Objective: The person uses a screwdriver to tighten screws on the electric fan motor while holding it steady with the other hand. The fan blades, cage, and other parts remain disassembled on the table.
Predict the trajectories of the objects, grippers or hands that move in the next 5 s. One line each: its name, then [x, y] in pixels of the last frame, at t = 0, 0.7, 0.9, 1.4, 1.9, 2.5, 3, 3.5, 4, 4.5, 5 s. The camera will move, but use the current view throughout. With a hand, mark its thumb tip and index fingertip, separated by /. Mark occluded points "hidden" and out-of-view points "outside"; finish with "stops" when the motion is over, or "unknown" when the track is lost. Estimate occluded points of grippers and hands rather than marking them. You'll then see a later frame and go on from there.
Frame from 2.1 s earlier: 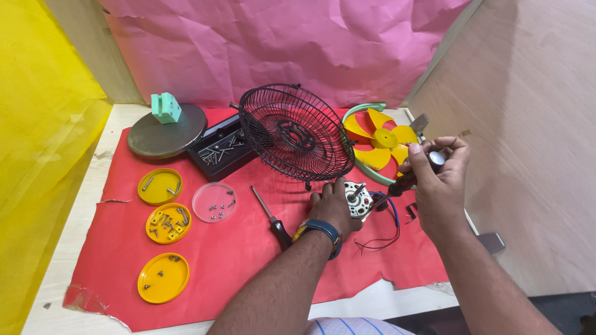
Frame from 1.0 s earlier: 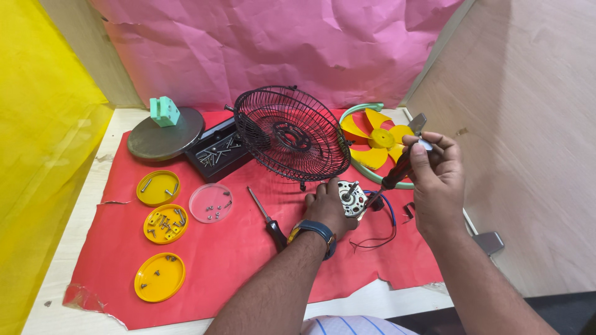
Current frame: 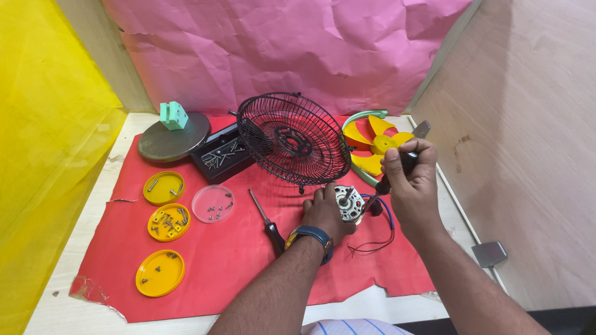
right hand: [391, 152]/[401, 145] [403, 154]/[423, 150] [404, 151]/[418, 147] [397, 148]/[405, 142] [397, 152]/[410, 147] [396, 155]/[412, 148] [413, 156]/[419, 137] [389, 164]/[412, 152] [403, 154]/[413, 157] [408, 150]/[402, 145] [393, 155]/[402, 151]

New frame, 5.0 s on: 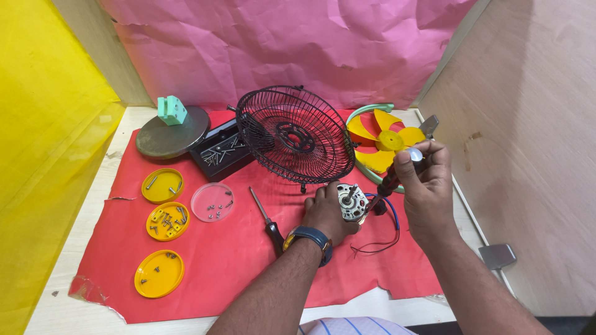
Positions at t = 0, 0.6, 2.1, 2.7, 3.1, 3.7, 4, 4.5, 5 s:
black-handled screwdriver with silver cap: [389, 183] [390, 190] [391, 186] [395, 183] [390, 179] [388, 187] [401, 186] [393, 182] [402, 185]
right hand: [402, 154]/[412, 150] [403, 157]/[418, 158] [397, 159]/[417, 152] [431, 152]/[417, 142] [403, 159]/[418, 133] [391, 158]/[409, 149] [403, 160]/[419, 138] [404, 167]/[410, 150] [408, 149]/[418, 158]

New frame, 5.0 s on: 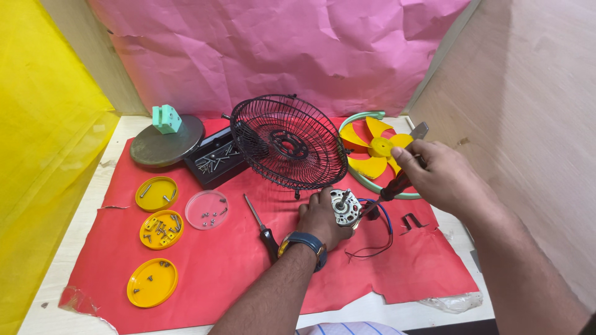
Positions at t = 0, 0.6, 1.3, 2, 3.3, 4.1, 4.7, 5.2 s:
right hand: [398, 155]/[407, 163] [396, 170]/[418, 168] [403, 175]/[414, 171] [411, 148]/[417, 164] [409, 158]/[417, 176] [401, 154]/[410, 168] [397, 172]/[399, 171] [396, 181]/[396, 170]

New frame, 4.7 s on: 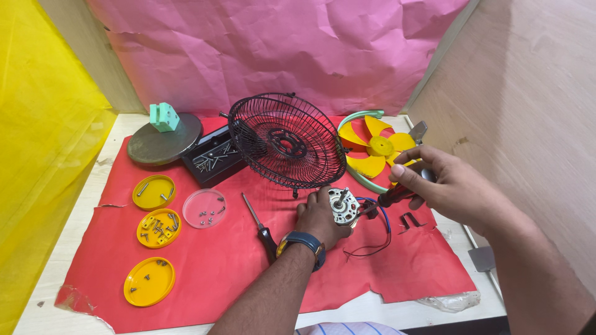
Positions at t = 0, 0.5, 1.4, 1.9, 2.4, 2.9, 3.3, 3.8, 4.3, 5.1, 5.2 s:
black-handled screwdriver with silver cap: [392, 195] [392, 190] [389, 189] [394, 189] [391, 194] [396, 191] [400, 192] [390, 194] [394, 192] [423, 196] [416, 210]
right hand: [398, 172]/[399, 171] [397, 181]/[396, 171] [394, 160]/[412, 177] [397, 159]/[415, 168] [394, 186]/[401, 179] [406, 182]/[414, 174] [414, 150]/[422, 188] [388, 198]/[392, 179] [403, 185]/[413, 176] [416, 147]/[418, 148] [385, 183]/[394, 176]

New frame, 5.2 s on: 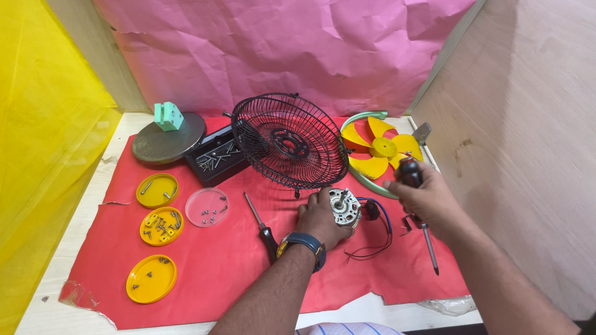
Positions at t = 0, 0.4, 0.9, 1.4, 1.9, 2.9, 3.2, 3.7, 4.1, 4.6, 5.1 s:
black-handled screwdriver with silver cap: [419, 212] [382, 216] [377, 219] [374, 219] [375, 221] [373, 220] [374, 217] [372, 217] [370, 217] [373, 215] [406, 203]
right hand: [388, 185]/[397, 178] [361, 219]/[375, 201] [361, 220]/[372, 199] [360, 226]/[372, 204] [364, 225]/[374, 202] [363, 223]/[374, 203] [364, 220]/[374, 201] [362, 227]/[376, 204] [359, 224]/[375, 201] [363, 221]/[377, 199] [393, 177]/[400, 174]

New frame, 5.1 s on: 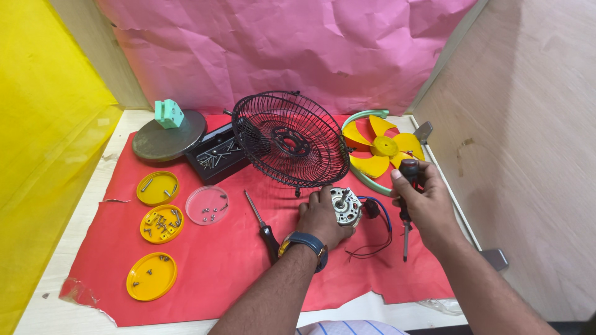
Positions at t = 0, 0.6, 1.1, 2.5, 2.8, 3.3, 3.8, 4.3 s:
black-handled screwdriver with silver cap: [407, 203] [404, 184] [398, 182] [397, 184] [389, 183] [388, 187] [389, 184] [394, 188]
right hand: [395, 176]/[401, 173] [419, 160]/[425, 147] [414, 162]/[422, 148] [411, 164]/[420, 150] [397, 168]/[401, 143] [407, 151]/[399, 160] [405, 161]/[407, 155] [408, 151]/[416, 141]

